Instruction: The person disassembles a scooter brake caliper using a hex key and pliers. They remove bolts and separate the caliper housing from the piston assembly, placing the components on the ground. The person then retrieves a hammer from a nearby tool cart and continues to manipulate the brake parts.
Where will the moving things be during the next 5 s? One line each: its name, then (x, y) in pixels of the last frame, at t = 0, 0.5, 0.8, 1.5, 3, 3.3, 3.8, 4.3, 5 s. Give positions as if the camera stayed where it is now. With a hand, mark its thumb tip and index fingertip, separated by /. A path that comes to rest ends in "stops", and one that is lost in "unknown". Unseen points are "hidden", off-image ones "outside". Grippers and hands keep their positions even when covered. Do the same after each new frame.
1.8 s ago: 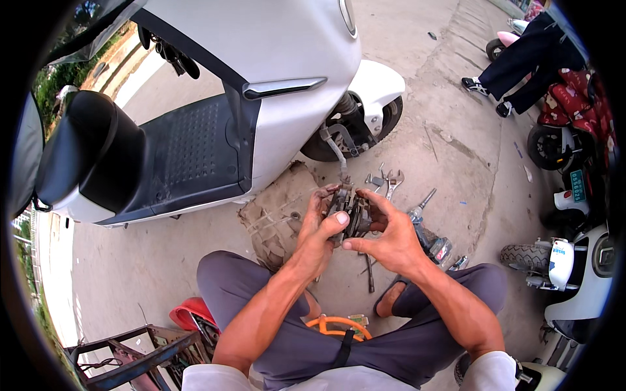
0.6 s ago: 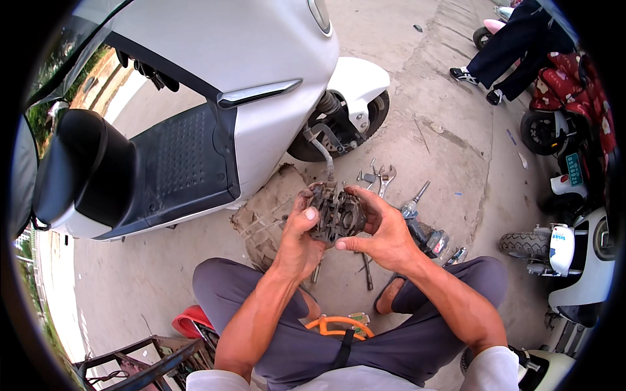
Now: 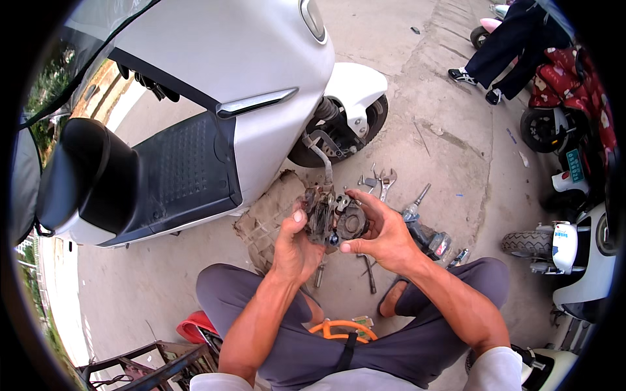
dirty brake caliper body with hose: (319, 214) (317, 213) (317, 213) (318, 213) (321, 211) (320, 214) (310, 232) (320, 214) (317, 207)
caliper half with round piston: (349, 219) (352, 220) (353, 220) (358, 220) (414, 163) (408, 170) (411, 176) (409, 170) (409, 170)
left hand: (301, 212)/(323, 191) (296, 209)/(322, 191) (293, 209)/(321, 191) (292, 210)/(321, 190) (293, 213)/(322, 193) (288, 218)/(319, 196) (284, 241)/(309, 220) (294, 222)/(321, 197) (287, 204)/(322, 191)
right hand: (342, 250)/(348, 193) (345, 248)/(350, 192) (348, 250)/(354, 192) (353, 247)/(355, 191) (404, 179)/(418, 149) (397, 177)/(412, 161) (402, 184)/(416, 169) (396, 143)/(406, 131) (335, 248)/(343, 199)

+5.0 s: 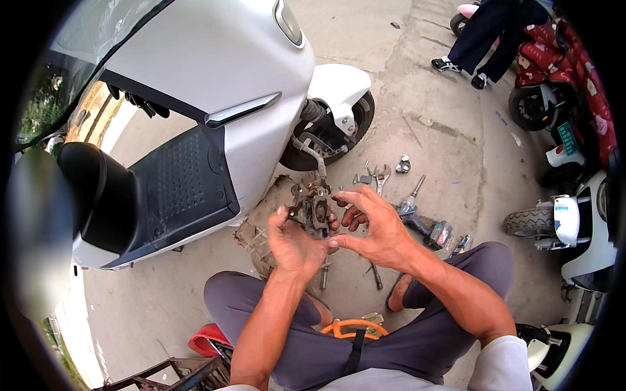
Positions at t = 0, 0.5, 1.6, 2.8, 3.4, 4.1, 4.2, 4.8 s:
dirty brake caliper body with hose: (311, 207) (314, 207) (319, 208) (324, 209) (331, 209) (327, 207) (325, 208) (319, 208)
worn dark brake pad: (321, 209) (324, 209) (331, 213) (336, 213) (345, 213) (356, 210) (358, 211) (359, 198)
left hand: (281, 207)/(315, 191) (286, 205)/(319, 183) (302, 214)/(321, 190) (312, 211)/(325, 190) (326, 210)/(329, 189) (324, 210)/(326, 190) (321, 210)/(326, 191) (298, 205)/(320, 189)
right hand: (333, 245)/(336, 196) (333, 236)/(331, 190) (335, 235)/(335, 195) (342, 233)/(338, 193) (351, 232)/(344, 194) (363, 228)/(351, 192) (364, 228)/(353, 190) (362, 221)/(356, 181)

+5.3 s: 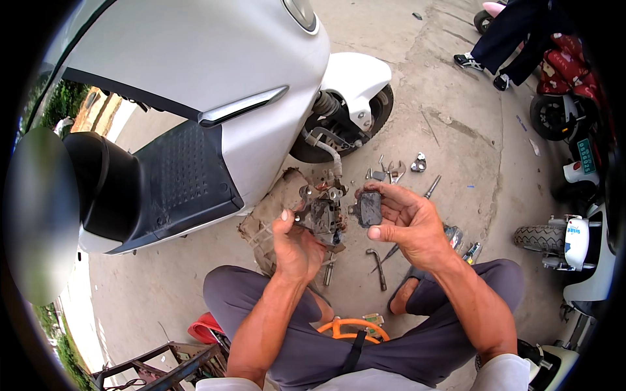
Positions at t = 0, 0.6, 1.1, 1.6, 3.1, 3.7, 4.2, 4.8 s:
worn dark brake pad: (369, 208) (375, 203) (377, 200) (411, 167) hidden (416, 184) stops
left hand: (286, 206)/(321, 186) (284, 207)/(321, 187) (283, 207)/(322, 187) (293, 207)/(328, 188) (297, 207)/(330, 186) (289, 210)/(320, 185) (300, 213)/(325, 189) (306, 209)/(331, 187)
right hand: (371, 238)/(367, 187) (376, 230)/(376, 179) (376, 226)/(379, 177) (412, 175)/(410, 156) (375, 230)/(381, 181) (344, 241)/(340, 192) (348, 237)/(346, 198) (352, 238)/(359, 183)

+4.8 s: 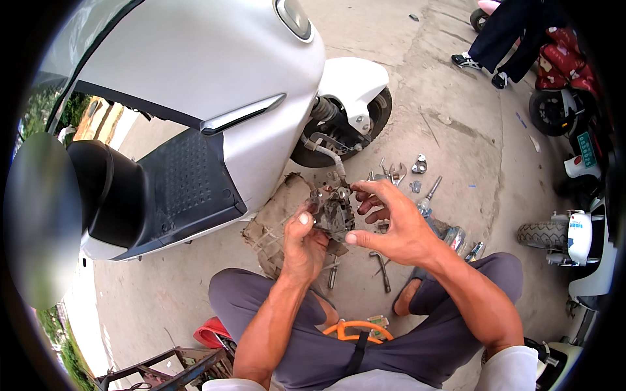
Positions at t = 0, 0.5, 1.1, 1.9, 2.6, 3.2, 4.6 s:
dirty brake caliper body with hose: (334, 212) (347, 199) (362, 174) (356, 177) (354, 186) (351, 190) (356, 171)
left hand: (305, 213)/(331, 191) (324, 202)/(346, 192) (335, 175)/(349, 168) (332, 187)/(346, 174) (335, 200)/(343, 176) (332, 205)/(340, 176) (340, 166)/(347, 160)
right hand: (351, 240)/(357, 186) (356, 224)/(363, 196) (373, 195)/(370, 175) (367, 199)/(373, 171) (367, 204)/(370, 177) (375, 178)/(362, 184) (373, 188)/(372, 175)

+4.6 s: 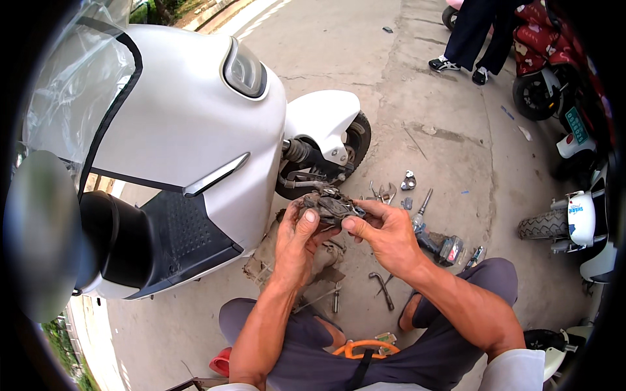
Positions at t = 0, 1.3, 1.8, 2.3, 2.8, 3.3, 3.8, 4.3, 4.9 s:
dirty brake caliper body with hose: (330, 207) (331, 229) (331, 229) (331, 229) (331, 230) (336, 226) (339, 210) stops
flathead screwdriver with clear striped handle: (336, 294) (336, 294) (336, 294) (336, 294) (336, 294) (353, 295) (409, 304) (389, 293) (377, 287)
left hand: (309, 208)/(322, 197) (325, 231)/(323, 212) (317, 222)/(321, 206) (314, 225)/(324, 204) (313, 231)/(323, 207) (320, 229)/(329, 206) (316, 202)/(329, 195) (324, 213)/(335, 200) (330, 221)/(330, 201)
right hand: (346, 222)/(348, 207) (346, 246)/(332, 214) (397, 207)/(392, 196) (389, 275)/(390, 272) (343, 309)/(340, 303) (356, 303)/(360, 295) (416, 303)/(431, 280) (391, 299)/(401, 275) (374, 297)/(390, 277)

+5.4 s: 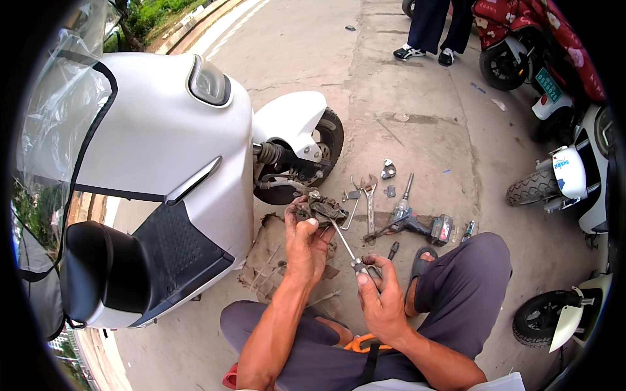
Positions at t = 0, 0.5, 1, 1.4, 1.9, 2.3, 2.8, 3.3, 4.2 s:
dirty brake caliper body with hose: (322, 209) (322, 210) (319, 214) (322, 213) (321, 217) (309, 224) (286, 225) (266, 230) (264, 233)
flathead screwdriver with clear striped handle: (356, 262) (356, 259) (349, 257) (349, 255) (340, 260) (330, 266) (327, 238) (323, 200) (316, 190)
left hand: (315, 223)/(307, 199) (317, 226)/(307, 200) (316, 230)/(308, 204) (320, 230)/(311, 204) (312, 236)/(306, 204) (295, 240)/(296, 207) (262, 232)/(279, 204) (243, 230)/(272, 205) (242, 232)/(272, 210)
right hand: (360, 279)/(366, 263) (360, 274)/(360, 263) (356, 277)/(367, 257) (359, 274)/(368, 257) (347, 287)/(362, 264) (333, 303)/(347, 276) (363, 305)/(366, 276) (350, 254)/(346, 231) (349, 250)/(344, 231)

